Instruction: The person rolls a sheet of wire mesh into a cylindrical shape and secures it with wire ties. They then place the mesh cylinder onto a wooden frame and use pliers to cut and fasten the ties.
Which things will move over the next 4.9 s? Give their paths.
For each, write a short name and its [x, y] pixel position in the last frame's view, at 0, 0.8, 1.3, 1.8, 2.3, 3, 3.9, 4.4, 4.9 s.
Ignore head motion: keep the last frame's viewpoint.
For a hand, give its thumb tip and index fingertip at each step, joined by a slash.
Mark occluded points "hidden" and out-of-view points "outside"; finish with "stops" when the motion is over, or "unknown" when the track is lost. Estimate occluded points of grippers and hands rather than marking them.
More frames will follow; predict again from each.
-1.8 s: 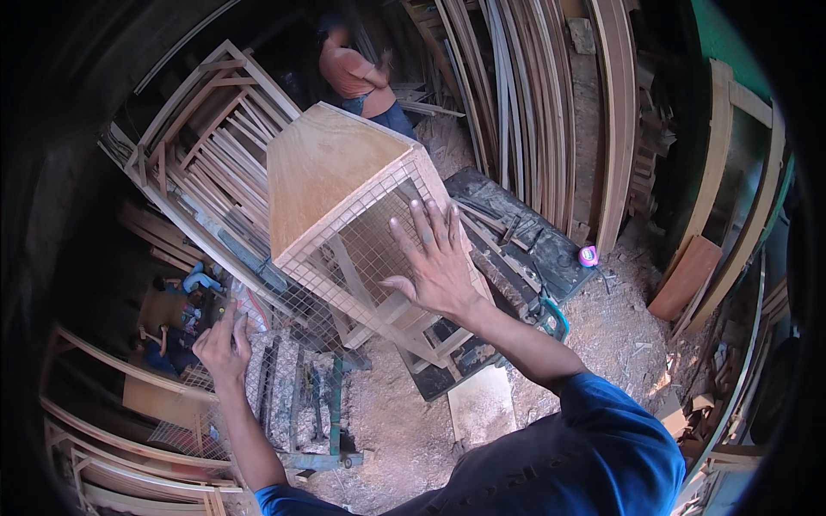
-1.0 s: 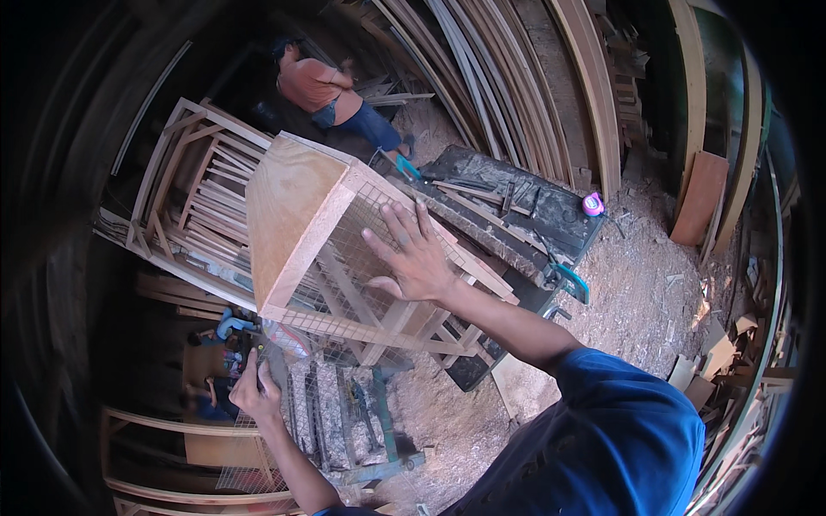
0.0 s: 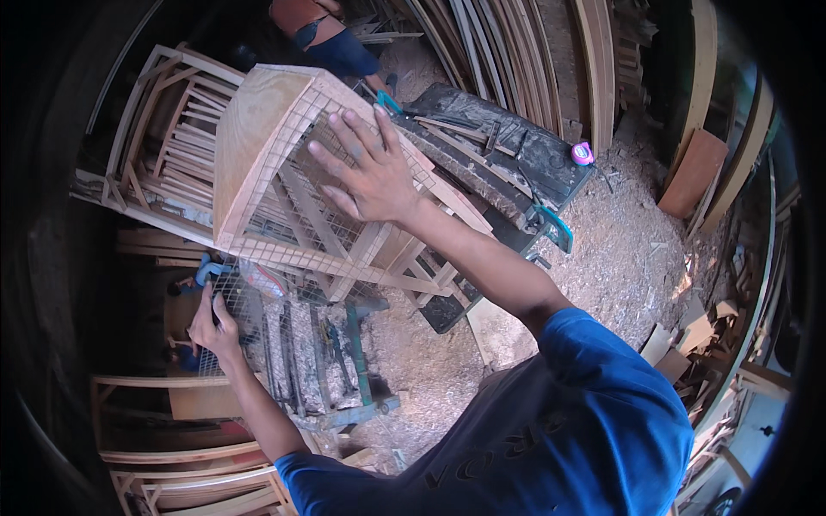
wire mesh sheet: [277, 284] [272, 320] [278, 302] [275, 307] [269, 303] [257, 307] [268, 321] [268, 304] [266, 306]
left hand: [213, 292]/[205, 284] [231, 286]/[222, 262] [239, 249]/[228, 240] [232, 246]/[226, 248] [226, 249]/[221, 250] [234, 249]/[230, 248] [239, 246]/[233, 244] [233, 251]/[229, 247] [230, 249]/[229, 248]
right hand: [326, 191]/[308, 149] [345, 176]/[334, 131] [340, 173]/[327, 128] [343, 174]/[336, 122] [338, 151]/[339, 101] [344, 135]/[344, 89] [346, 126]/[352, 85] [345, 134]/[349, 90] [349, 129]/[345, 94]

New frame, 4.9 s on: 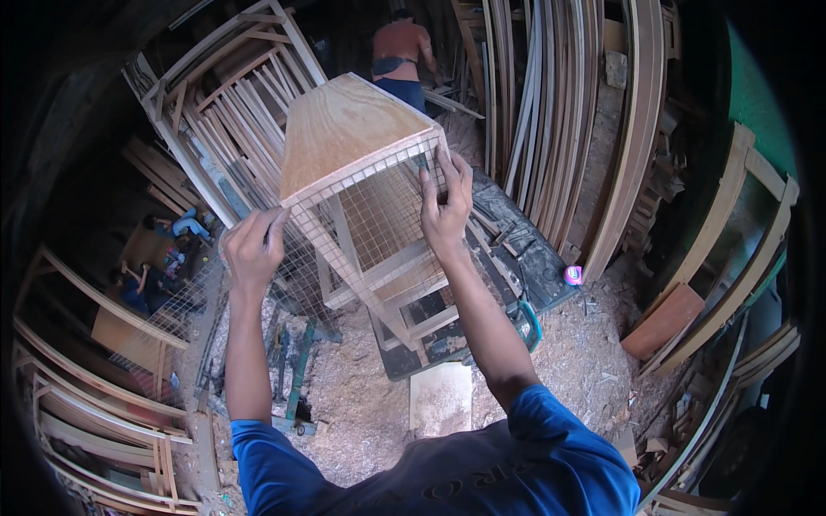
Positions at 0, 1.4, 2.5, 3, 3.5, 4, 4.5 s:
wire mesh sheet: [287, 277] [263, 386] [250, 491] [242, 491] [206, 459] [178, 457] [171, 446]
large dark metal shears: [275, 353] [275, 353] [275, 353] [275, 353] [231, 379] [224, 368] [212, 390]
left hand: [281, 214]/[281, 212] [249, 319]/[247, 317] [229, 486]/[232, 486] [224, 492]/[226, 491] [194, 470]/[196, 468] [167, 453]/[167, 452] [154, 434]/[155, 432]
right hand: [423, 176]/[438, 149] [494, 266]/[505, 238] [317, 417]/[317, 412] [235, 381]/[234, 379] [235, 386]/[241, 378] [226, 373]/[229, 376] [211, 400]/[222, 403]

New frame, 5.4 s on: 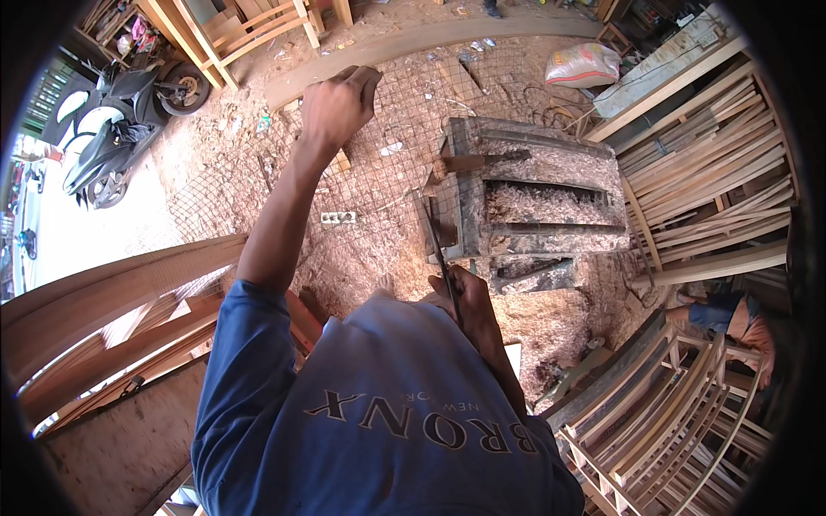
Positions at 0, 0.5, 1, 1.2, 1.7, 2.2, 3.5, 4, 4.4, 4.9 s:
wire mesh sheet: [368, 168] [377, 168] [386, 176] [389, 171] [424, 229] [432, 265] [426, 226] [532, 234] [558, 282] [574, 272]
large dark metal shears: [444, 267] [444, 267] [447, 270] [454, 273] [470, 259] [482, 273] [457, 258] [539, 287] [567, 335] [579, 334]
left hand: [374, 80]/[373, 73] [384, 93]/[382, 93] [383, 113]/[387, 109] [386, 112]/[390, 111] [438, 175]/[436, 173] [445, 216]/[452, 202] [422, 246]/[419, 232] [513, 221]/[531, 227] [566, 283]/[567, 275] [580, 301]/[564, 262]
right hand: [430, 279]/[446, 291] [428, 275]/[444, 289] [432, 283]/[446, 291] [444, 293]/[458, 303] [448, 267]/[468, 284] [463, 281]/[492, 306] [440, 261]/[459, 267] [510, 302]/[519, 309] [541, 348]/[545, 356] [552, 356]/[557, 356]

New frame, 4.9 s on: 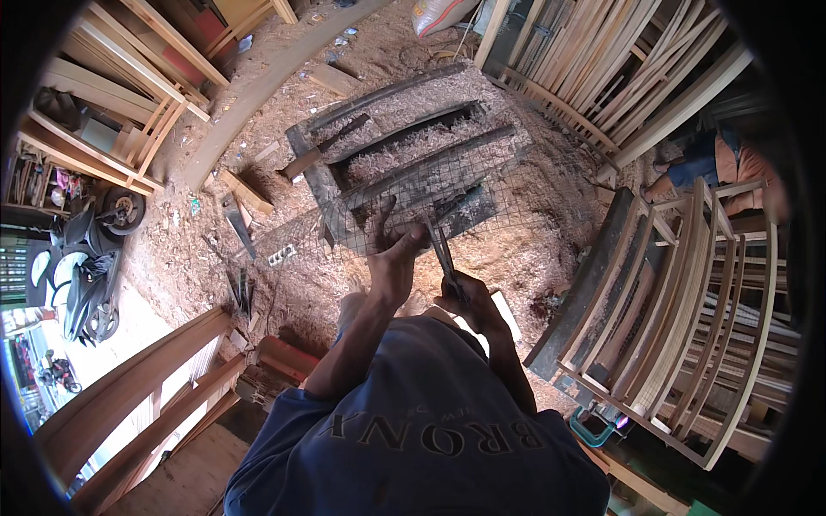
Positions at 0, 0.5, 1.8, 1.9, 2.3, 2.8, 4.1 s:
wire mesh sheet: [400, 204] [379, 209] [345, 209] [346, 208] [347, 197] [324, 173] [366, 205]
large dark metal shears: [447, 264] [434, 254] [430, 232] [431, 231] [436, 232] [416, 258] [408, 255]
left hand: [416, 231]/[394, 200] [399, 221]/[380, 201] [386, 205]/[366, 185] [388, 206]/[366, 185] [390, 204]/[369, 182] [363, 193]/[334, 172] [394, 239]/[397, 238]
right hand: [434, 301]/[446, 298] [420, 284]/[432, 282] [411, 253]/[421, 256] [412, 252]/[421, 257] [416, 258]/[426, 258] [406, 283]/[420, 289] [404, 264]/[406, 262]

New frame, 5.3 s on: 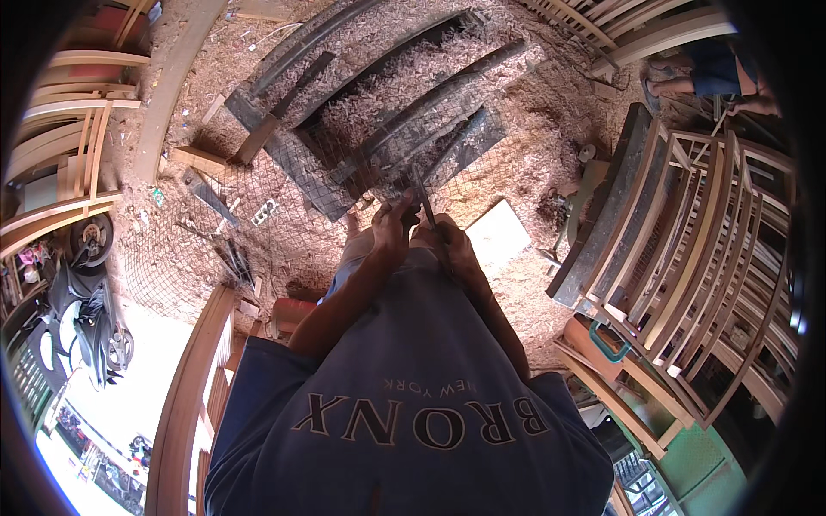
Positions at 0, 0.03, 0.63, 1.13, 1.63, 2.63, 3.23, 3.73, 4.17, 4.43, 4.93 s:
left hand: [413, 205]/[412, 201] [413, 203]/[413, 203] [408, 192]/[407, 200] [408, 190]/[409, 201] [409, 202]/[410, 196] [410, 198]/[419, 200] [400, 193]/[404, 204] [398, 189]/[401, 199] [410, 218]/[408, 199] [402, 199]/[405, 198] [404, 205]/[407, 190]
right hand: [423, 236]/[425, 232] [422, 236]/[422, 231] [423, 231]/[428, 234] [423, 235]/[430, 238] [420, 230]/[427, 238] [427, 237]/[420, 224] stops

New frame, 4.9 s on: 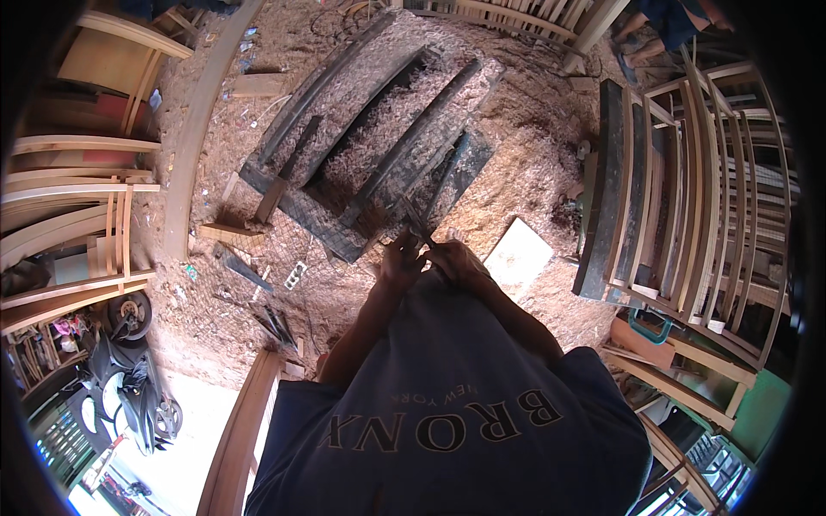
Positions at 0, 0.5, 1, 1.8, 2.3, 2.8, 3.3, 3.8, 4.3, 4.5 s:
large dark metal shears: [427, 239] [426, 238] [425, 234] [426, 235] [424, 235] [424, 230] [423, 222] [421, 217] [427, 232] [429, 233]
left hand: [415, 241]/[415, 228] [415, 248]/[417, 246] [426, 256]/[426, 243] [421, 255]/[418, 245] [425, 266]/[416, 240] [421, 265]/[414, 247] [402, 243]/[418, 258] [409, 247]/[410, 212] [408, 235]/[413, 205] [410, 234]/[414, 204]
right hand: [431, 265]/[426, 257] [423, 248]/[431, 261] [425, 251]/[430, 256] [421, 255]/[431, 253] [422, 245]/[431, 259] [420, 235]/[425, 250] [416, 228]/[420, 242] [412, 227]/[415, 233] [424, 255]/[419, 233] [427, 252]/[417, 228]

